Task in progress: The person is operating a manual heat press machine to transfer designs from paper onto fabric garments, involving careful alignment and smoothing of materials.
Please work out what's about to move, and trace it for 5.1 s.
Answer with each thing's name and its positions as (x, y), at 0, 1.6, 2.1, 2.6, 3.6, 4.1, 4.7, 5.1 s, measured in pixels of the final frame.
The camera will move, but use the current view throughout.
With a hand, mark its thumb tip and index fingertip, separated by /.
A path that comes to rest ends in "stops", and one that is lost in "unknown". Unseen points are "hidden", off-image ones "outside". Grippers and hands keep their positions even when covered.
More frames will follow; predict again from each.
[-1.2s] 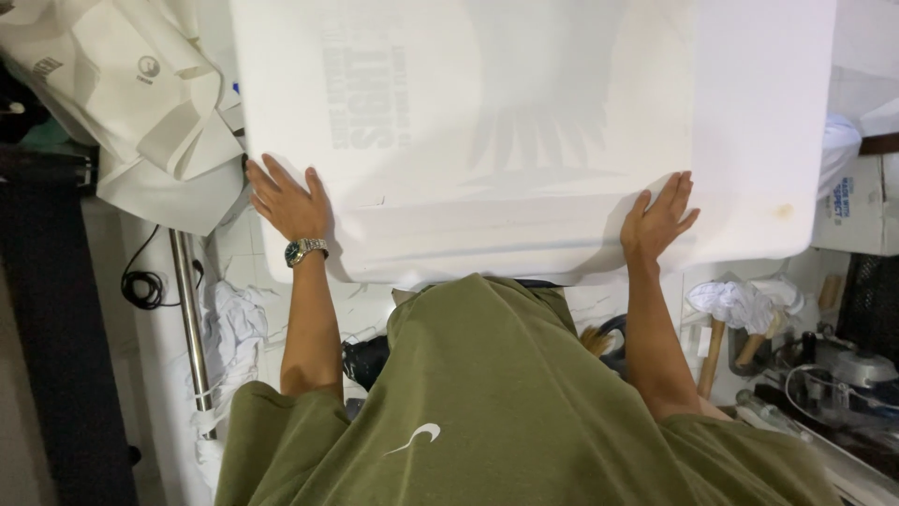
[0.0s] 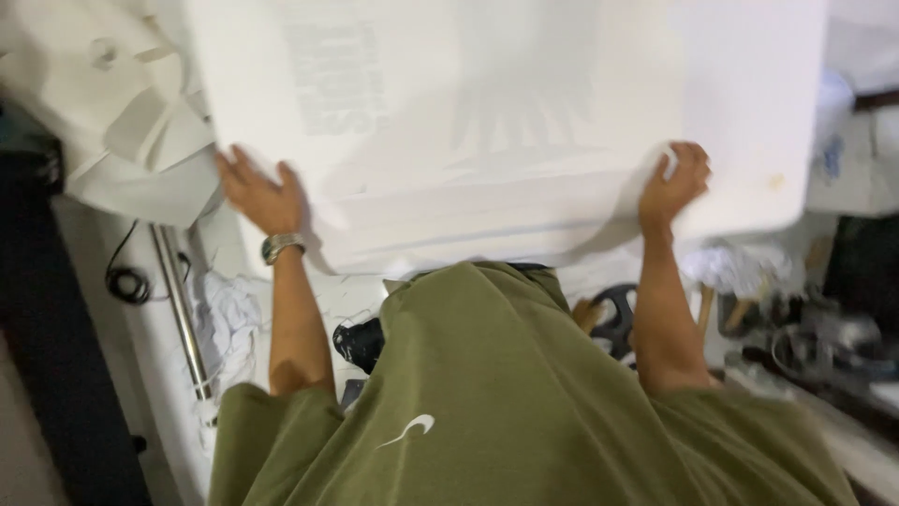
white padded sliding press tray: (513, 119) outside outside outside outside stops
right hand: (667, 154)/(671, 144) (654, 88)/(630, 97) outside outside outside outside outside outside

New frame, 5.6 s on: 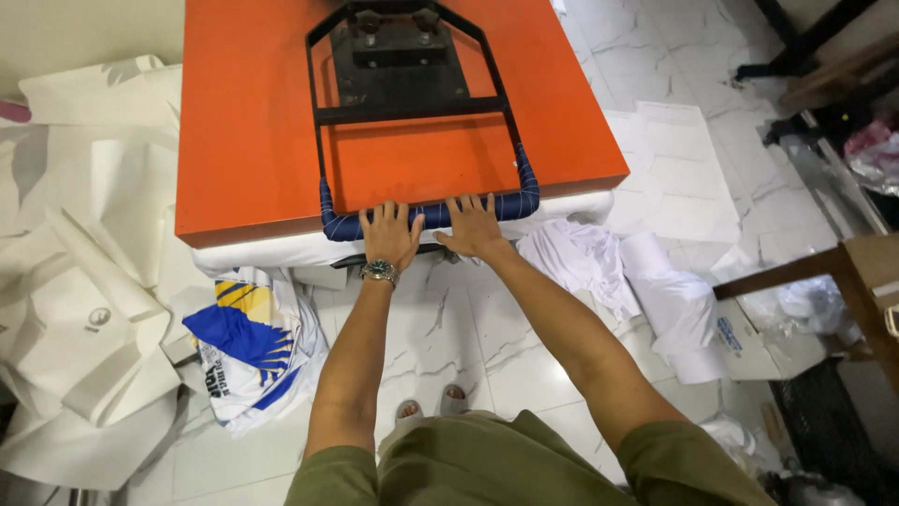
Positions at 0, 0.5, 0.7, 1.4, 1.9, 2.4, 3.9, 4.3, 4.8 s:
orange heat press lid with lever handle: (400, 91) (399, 85) (400, 84) (413, 67) (399, 66) (395, 67) (403, 76) (398, 70) (397, 69)
left hand: (425, 214)/(406, 209) (420, 213)/(401, 211) (419, 211)/(402, 210) (422, 212)/(407, 202) (420, 213)/(407, 199) (417, 217)/(407, 197) (373, 196)/(370, 201) stops
right hand: (433, 235)/(448, 199) (436, 232)/(445, 206) (435, 230)/(446, 205) (432, 229)/(447, 204) (433, 227)/(443, 201) (479, 218)/(487, 194) stops

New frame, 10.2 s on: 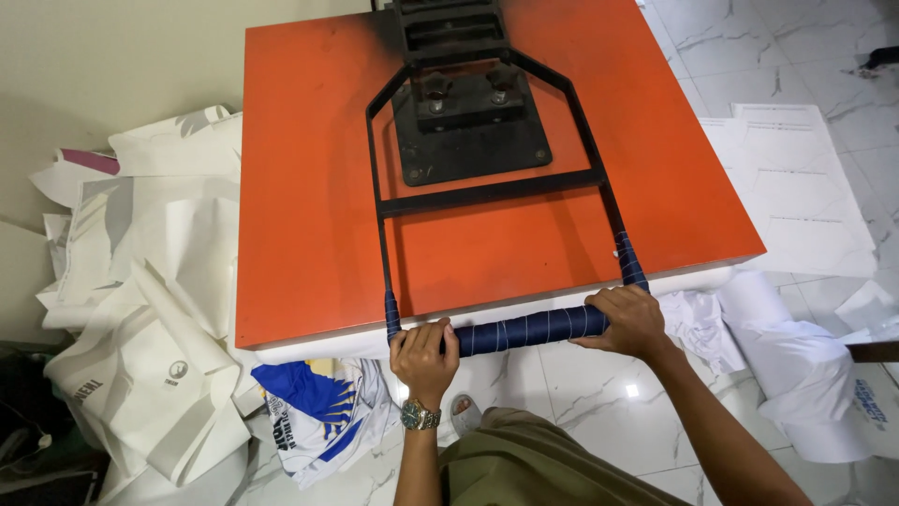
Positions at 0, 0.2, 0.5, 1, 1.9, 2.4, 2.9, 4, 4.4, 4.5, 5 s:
orange heat press lid with lever handle: (478, 166) (480, 164) (482, 160) (476, 142) (475, 139) (474, 140) (476, 135) (474, 135) (471, 140) (471, 144) (476, 165)
left hand: (447, 326)/(449, 325) (447, 324)/(448, 323) (451, 321)/(450, 320) (455, 317)/(447, 337) (459, 310)/(454, 313) (456, 313)/(451, 316) (457, 306)/(452, 308) (465, 306)/(450, 333) (462, 307)/(446, 337) (462, 307)/(445, 336) (467, 315)/(450, 338)
right hand: (574, 338)/(587, 305) (575, 338)/(587, 305) (576, 340)/(588, 306) (561, 345)/(571, 316) (568, 346)/(566, 309) (567, 342)/(565, 312) (561, 340)/(566, 313) (557, 343)/(580, 315) stops

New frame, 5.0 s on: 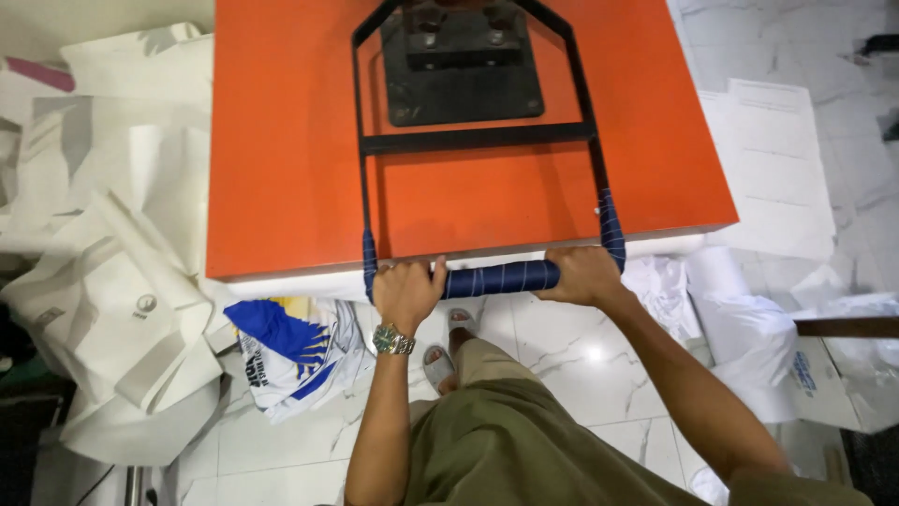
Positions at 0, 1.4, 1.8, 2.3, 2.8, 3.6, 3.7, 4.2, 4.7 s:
orange heat press lid with lever handle: (464, 112) (465, 119) (461, 121) (463, 115) (460, 102) (470, 79) (472, 90) (473, 105) (469, 134)
left hand: (443, 265)/(424, 287) (440, 264)/(422, 286) (443, 264)/(423, 283) (442, 262)/(425, 283) (434, 262)/(423, 281) (430, 245)/(421, 270) (433, 243)/(422, 270) (445, 323)/(433, 309) (427, 321)/(413, 297)
right hand: (538, 297)/(553, 272) (536, 295)/(552, 275) (537, 296)/(550, 274) (538, 294)/(551, 273) (532, 297)/(554, 273) (551, 297)/(576, 259) (557, 292)/(580, 253) (583, 278)/(599, 237) (587, 267)/(614, 232)

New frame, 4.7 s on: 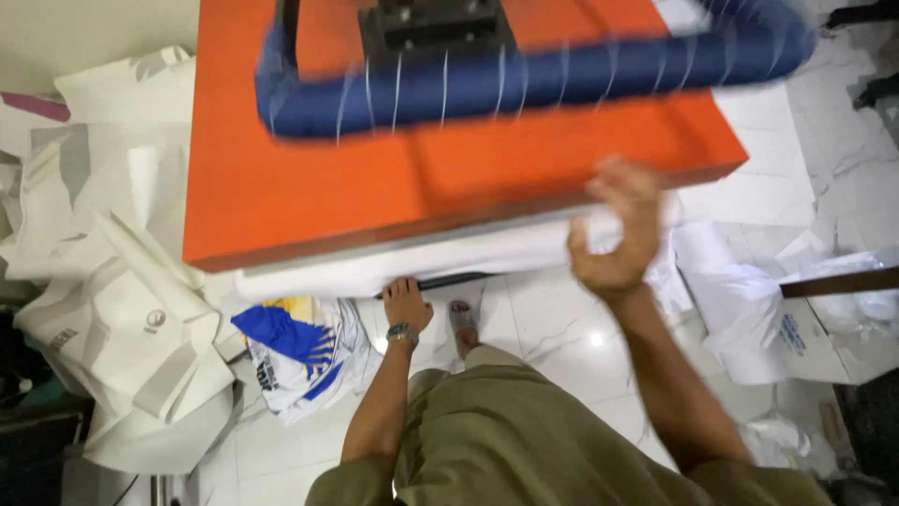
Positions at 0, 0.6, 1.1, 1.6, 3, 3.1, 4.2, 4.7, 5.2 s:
orange heat press lid with lever handle: (449, 119) (451, 97) (451, 97) (451, 97) (451, 97) (451, 97) (451, 97) (451, 97) hidden
white padded sliding press tray: (449, 253) (465, 257) (469, 286) (485, 302) (495, 313) stops
white transfer paper sheet: hidden (423, 288) (423, 288) (429, 312) hidden hidden (151, 198) stops
white fabric panel with blue and yellow print: hidden (472, 313) (472, 313) (472, 313) (472, 313) (472, 313) (403, 304) (297, 312) (259, 332)
left hand: (427, 303)/(413, 281) (437, 392)/(425, 361) (410, 466)/(414, 455) (265, 459)/(245, 455) unknown
right hand: (557, 217)/(577, 184) (498, 360)/(495, 358) (523, 441)/(515, 440) (541, 499)/(535, 493) (591, 429)/(592, 421) (571, 429)/(570, 419) (232, 221)/(239, 219) (175, 232)/(171, 216) (131, 232)/(158, 219)

